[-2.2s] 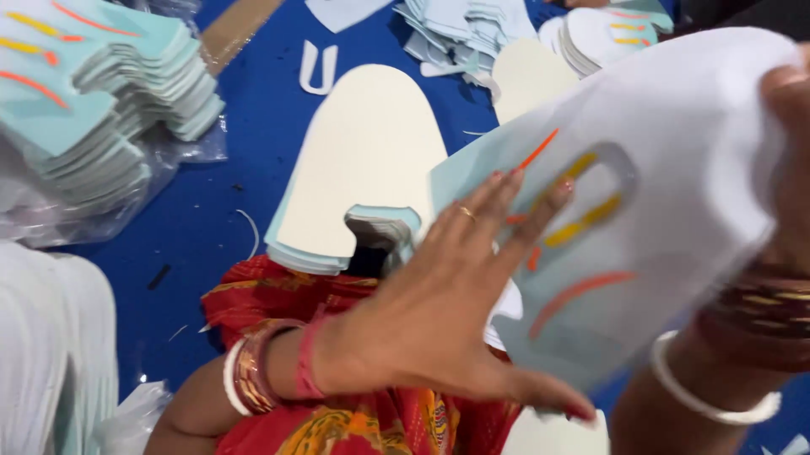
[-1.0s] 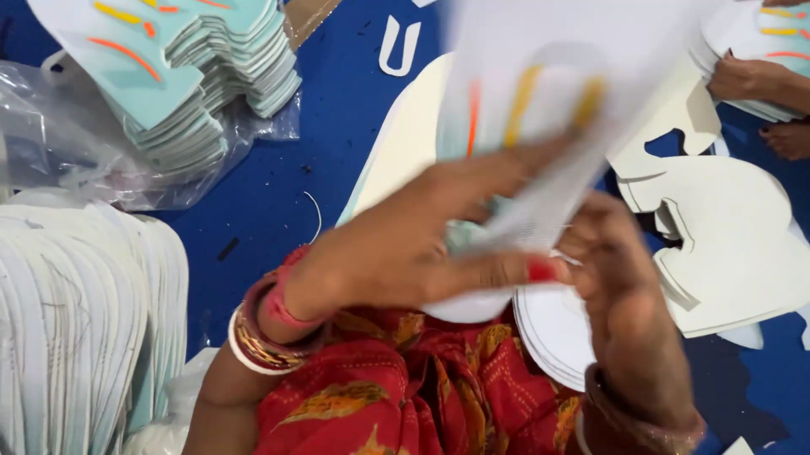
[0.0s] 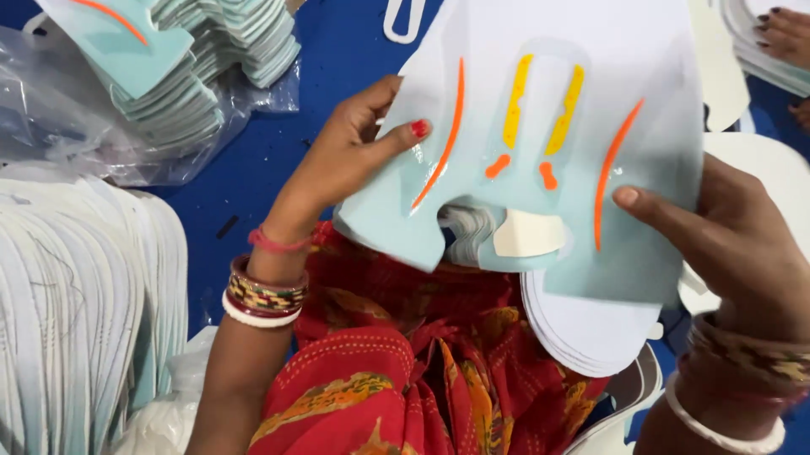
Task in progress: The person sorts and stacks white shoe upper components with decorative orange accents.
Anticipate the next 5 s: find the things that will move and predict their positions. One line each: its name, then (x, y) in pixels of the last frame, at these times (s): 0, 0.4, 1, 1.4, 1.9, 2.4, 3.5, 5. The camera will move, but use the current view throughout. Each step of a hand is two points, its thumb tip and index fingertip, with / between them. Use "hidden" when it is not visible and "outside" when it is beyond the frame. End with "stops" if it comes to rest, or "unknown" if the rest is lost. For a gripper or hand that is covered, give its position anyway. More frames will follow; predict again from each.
white and mint shoe upper with orange and yellow accents: (542, 114) (492, 116) (482, 123) (479, 124) (477, 124) (476, 125) (478, 125) (466, 131)
left hand: (423, 136)/(423, 101) (426, 152)/(410, 88) (426, 165)/(399, 98) (426, 166)/(405, 106) (425, 166)/(403, 105) (422, 163)/(403, 106) (423, 198)/(405, 98) (474, 178)/(439, 99)
right hand: (623, 200)/(630, 178) (560, 164)/(574, 140) (544, 164)/(557, 145) (539, 165)/(556, 145) (532, 171)/(558, 147) (529, 188)/(553, 169) (486, 176)/(512, 132) (438, 82)/(422, 43)

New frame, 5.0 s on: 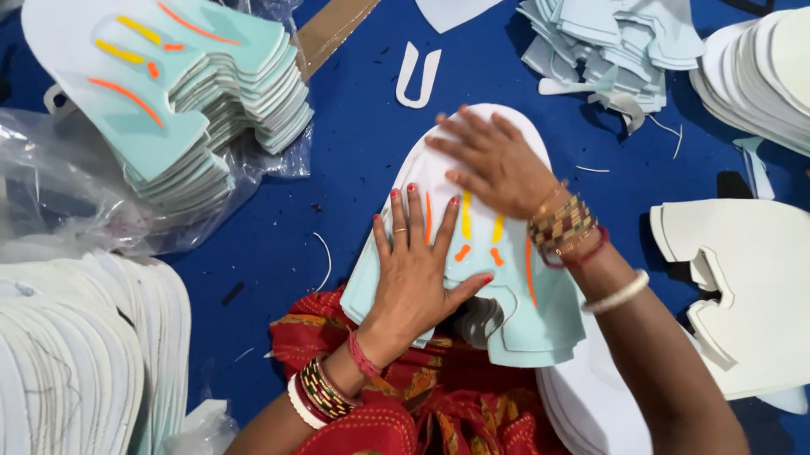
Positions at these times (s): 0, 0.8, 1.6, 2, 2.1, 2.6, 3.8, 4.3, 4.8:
white and mint shoe upper with orange and yellow accents: (478, 221) (481, 221) (487, 205) (487, 205) (487, 205) hidden hidden hidden hidden
plain cream shoe upper lining: (763, 284) (763, 284) (803, 273) outside (631, 209) (463, 193) (419, 177) stops
white and mint shoe upper with orange and yellow accents: (601, 379) (601, 379) (601, 379) (601, 379) (601, 379) (601, 379) (614, 336) (609, 337) (607, 347)
left hand: (489, 277)/(450, 197) (487, 287)/(459, 201) (477, 260)/(473, 202) (516, 330)/(529, 266) (499, 313)/(518, 245) (406, 240)/(397, 207) (536, 423)/(565, 405) (533, 426)/(557, 409) (522, 441)/(551, 427)
right hand: (449, 176)/(432, 137) (560, 228)/(577, 199) (803, 337)/outside (785, 368)/(800, 343) (641, 362)/(645, 337) (499, 305)/(568, 260) (589, 421)/(593, 406) (599, 393)/(603, 384) (779, 364)/(783, 355)

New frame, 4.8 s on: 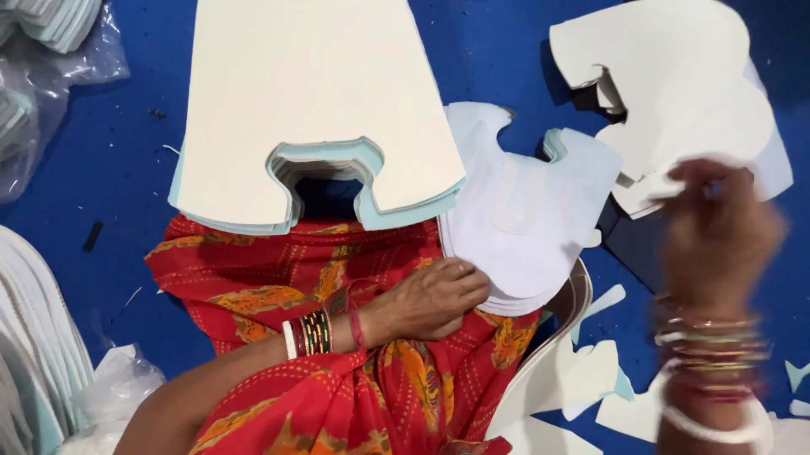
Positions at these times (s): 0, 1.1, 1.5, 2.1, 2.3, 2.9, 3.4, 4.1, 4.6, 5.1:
white and mint shoe upper with orange and yellow accents: (519, 202) (705, 45) outside (372, 148) (371, 143) (384, 151) (380, 147) (456, 135) (361, 30) (343, 47)
left hand: (456, 313)/(479, 293) (453, 310)/(466, 292) (487, 312)/(518, 222) (332, 245)/(357, 228) (332, 246)/(356, 232) (339, 247)/(358, 250) (335, 249)/(358, 251) (430, 192)/(466, 158) (264, 124)/(201, 23) (250, 115)/(232, 66)

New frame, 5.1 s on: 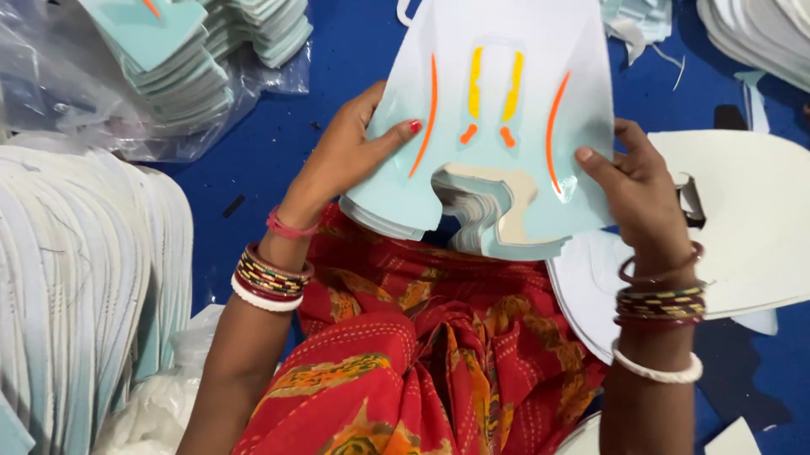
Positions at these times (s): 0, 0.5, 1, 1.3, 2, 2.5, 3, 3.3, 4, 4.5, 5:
white and mint shoe upper with orange and yellow accents: (494, 95) (488, 113) stops
left hand: (420, 126)/(415, 90) (432, 150)/(419, 95) (434, 153)/(418, 100) (435, 154)/(417, 102) (432, 152)/(415, 102) (431, 158)/(410, 99) (424, 150)/(403, 100) (426, 134)/(399, 89) (424, 184)/(416, 151) (421, 186)/(411, 156) (455, 187)/(446, 117)
right hand: (581, 156)/(585, 132) (563, 165)/(572, 145) (563, 167)/(573, 147) (560, 168)/(571, 148) (547, 174)/(588, 138) (532, 165)/(566, 122) (508, 175)/(533, 131) stops

